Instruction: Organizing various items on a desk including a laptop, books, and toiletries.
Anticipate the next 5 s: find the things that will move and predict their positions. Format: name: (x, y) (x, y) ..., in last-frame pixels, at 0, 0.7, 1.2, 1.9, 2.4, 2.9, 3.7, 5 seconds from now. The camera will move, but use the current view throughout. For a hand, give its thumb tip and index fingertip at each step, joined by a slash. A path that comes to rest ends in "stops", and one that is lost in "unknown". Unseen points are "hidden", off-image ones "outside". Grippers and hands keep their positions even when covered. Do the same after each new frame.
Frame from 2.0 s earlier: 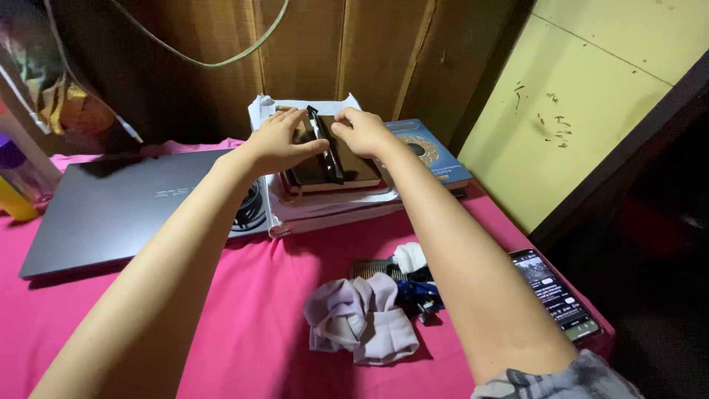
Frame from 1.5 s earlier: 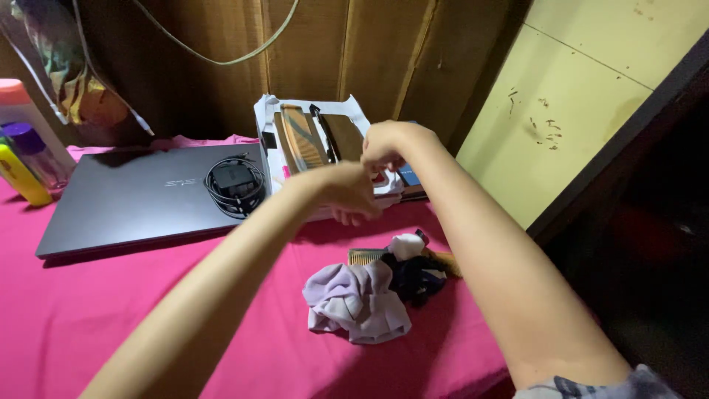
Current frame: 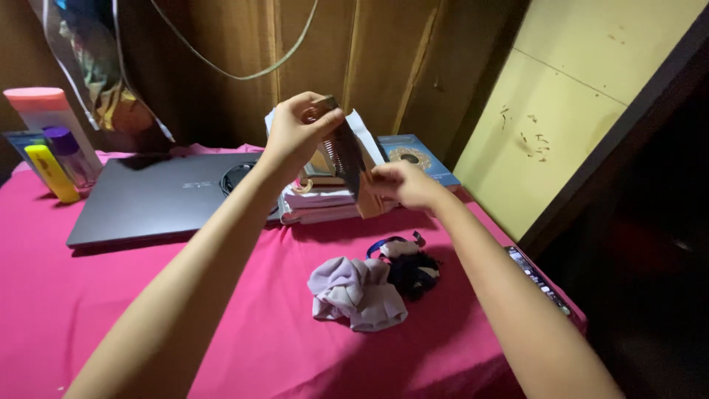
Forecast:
striped wooden comb: (350, 157) (348, 113) (339, 132) (305, 139) (319, 153) stops
lavender cloth: (354, 294) (354, 294) (354, 294) (354, 294) (354, 294) (354, 294) (354, 294) (367, 245)
crumpled white tissue: (399, 249) (399, 249) (399, 249) (399, 249) (399, 249) (399, 249) (304, 235) hidden
left hand: (341, 112)/(336, 111) (279, 99)/(281, 106) (50, 31)/(72, 57) (293, 141)/(299, 139) (329, 148)/(330, 148) (384, 274)/(370, 265) (315, 225)/(307, 234) (337, 257)/(351, 244)
right hand: (369, 191)/(361, 185) (370, 125)/(372, 133) (352, 131)/(361, 137) (302, 149)/(305, 153) (371, 153)/(369, 152) (399, 264)/(399, 256) (350, 203)/(341, 200) (377, 228)/(355, 217)

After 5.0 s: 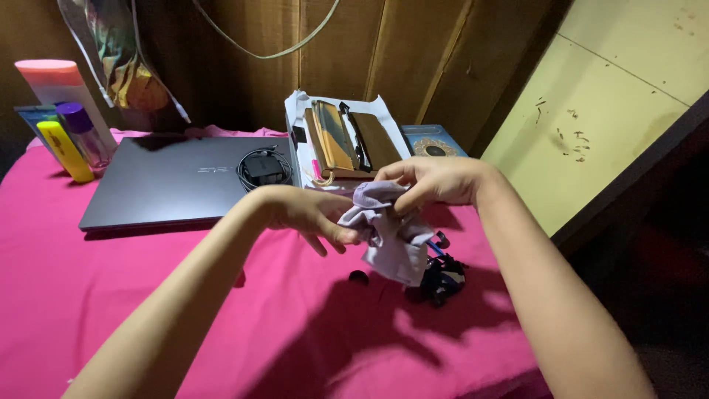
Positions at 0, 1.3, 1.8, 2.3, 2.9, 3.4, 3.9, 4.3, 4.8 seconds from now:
lavender cloth: (388, 231) (9, 205) (69, 192) (83, 188) stops
left hand: (353, 241)/(366, 228) (35, 199)/(51, 197) (81, 189)/(86, 189) (88, 194)/(52, 194) (103, 186)/(71, 161) (123, 159)/(110, 142) (223, 147)/(216, 128) (355, 162)/(348, 166) (410, 249)/(409, 238)
right hand: (396, 213)/(373, 201) (177, 190)/(177, 178) (192, 196)/(192, 185) (190, 197)/(189, 185) (187, 206)/(190, 190) (196, 204)/(191, 194) (267, 165)/(256, 141) (393, 181)/(391, 176) (436, 281)/(418, 229)

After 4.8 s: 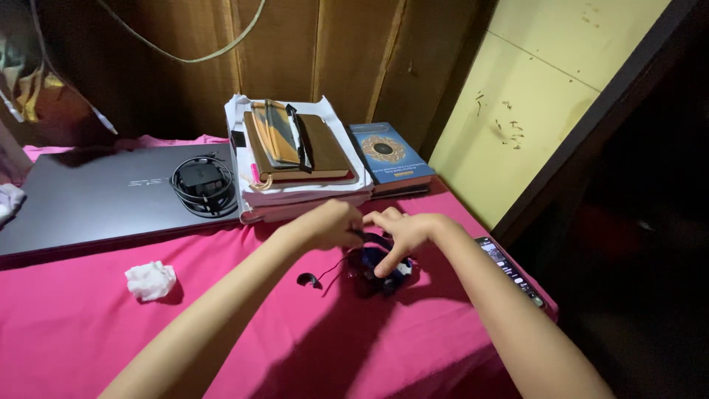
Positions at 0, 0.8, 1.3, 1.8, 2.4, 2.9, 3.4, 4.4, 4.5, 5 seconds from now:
lavender cloth: (9, 202) (9, 202) (9, 202) (9, 202) (9, 202) (9, 202) (9, 202) outside outside outside
blue lanyard bundle: (379, 267) (389, 234) (378, 190) (296, 144) (83, 185) outside outside outside outside outside
left hand: (357, 247)/(356, 236) (371, 243)/(362, 210) (371, 204)/(363, 185) (298, 151)/(299, 119) (26, 178)/(78, 177) outside outside outside outside outside
right hand: (383, 276)/(366, 226) (405, 257)/(379, 236) (386, 209)/(368, 180) (285, 144)/(277, 123) (71, 187)/(65, 164) outside outside outside outside outside

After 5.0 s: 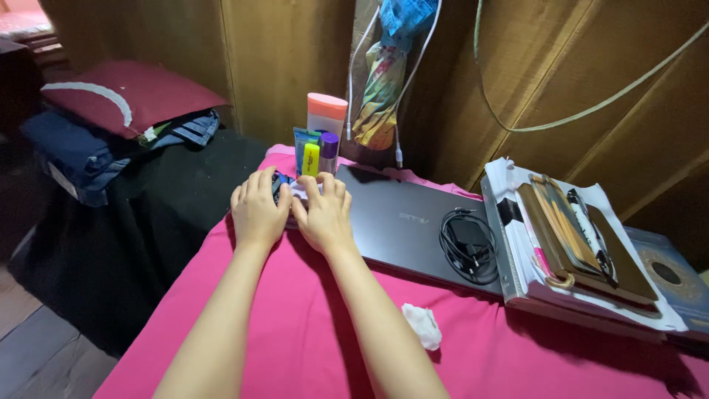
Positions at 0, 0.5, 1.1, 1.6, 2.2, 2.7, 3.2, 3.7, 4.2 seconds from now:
crumpled white tissue: (422, 326) (422, 326) (422, 326) (422, 326) (422, 326) (422, 326) (422, 326) (422, 326) (413, 297)
small black hair clip: (697, 398) (697, 398) (697, 398) (697, 398) outside hidden hidden hidden hidden
small shiny magenta clip: outside outside outside outside outside (499, 326) (397, 242) hidden hidden
left hand: (286, 186)/(273, 169) (281, 181)/(269, 159) (478, 242)/(477, 236) outside/(551, 389) (595, 342)/(590, 327) (607, 284)/(609, 299) (382, 213)/(388, 217) (283, 199)/(269, 202) (268, 202)/(265, 203)
right hand: (292, 201)/(299, 181) (314, 208)/(316, 185) (523, 205)/(521, 188) (658, 340)/(649, 331) outside (612, 374)/(600, 369) (407, 230)/(411, 218) (380, 327)/(387, 295) (408, 288)/(397, 285)

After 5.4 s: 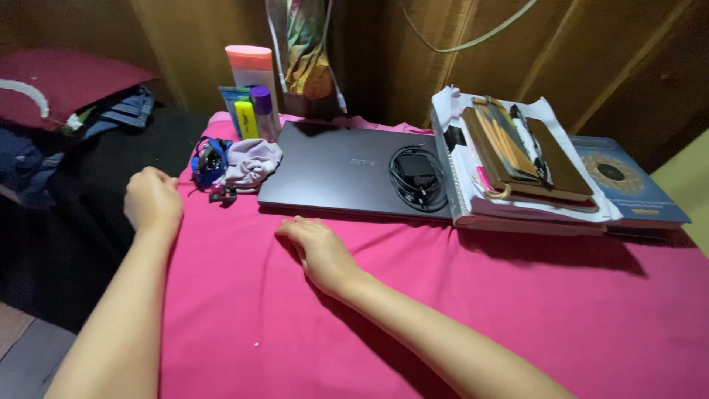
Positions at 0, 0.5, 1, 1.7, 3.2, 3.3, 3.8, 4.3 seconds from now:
left hand: (174, 180)/(165, 185) (185, 191)/(184, 189) (196, 219)/(193, 213) (183, 219)/(187, 214) (177, 218)/(173, 210) (177, 216)/(173, 209) (203, 206)/(204, 202) (246, 216)/(245, 211)
right hand: (292, 242)/(280, 229) (302, 239)/(296, 217) (311, 228)/(307, 220) (227, 326)/(196, 329) (231, 259)/(221, 257) (195, 329)/(191, 333) (289, 236)/(274, 232) (300, 251)/(286, 248)

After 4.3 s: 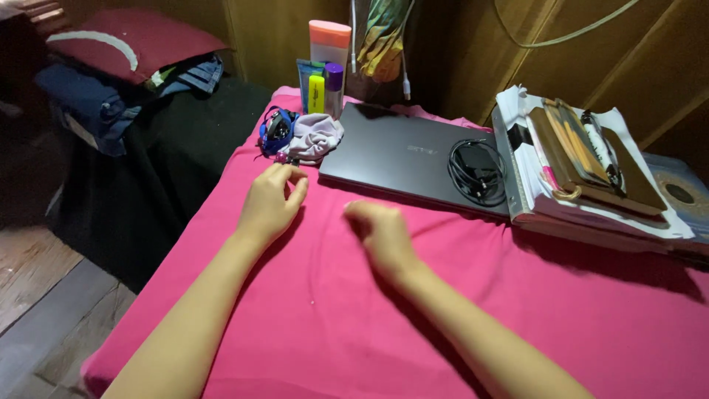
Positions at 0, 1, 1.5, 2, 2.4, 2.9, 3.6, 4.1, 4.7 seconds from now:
crumpled white tissue: (348, 207) (382, 185) (381, 185) hidden hidden hidden hidden (389, 202) (374, 195)
left hand: (303, 182)/(302, 178) (288, 169)/(285, 169) (314, 167)/(311, 166) (314, 167)/(315, 167) (317, 167)/(326, 160) (315, 188)/(320, 189) (396, 185)/(412, 180) (347, 175)/(349, 177) (338, 188)/(327, 171)
right hand: (352, 222)/(339, 217) (393, 203)/(383, 193) (391, 203)/(380, 194) (389, 202)/(380, 196) (386, 201)/(378, 195) (384, 204)/(376, 197) (367, 205)/(365, 171) (393, 165)/(386, 176) (374, 205)/(372, 197)

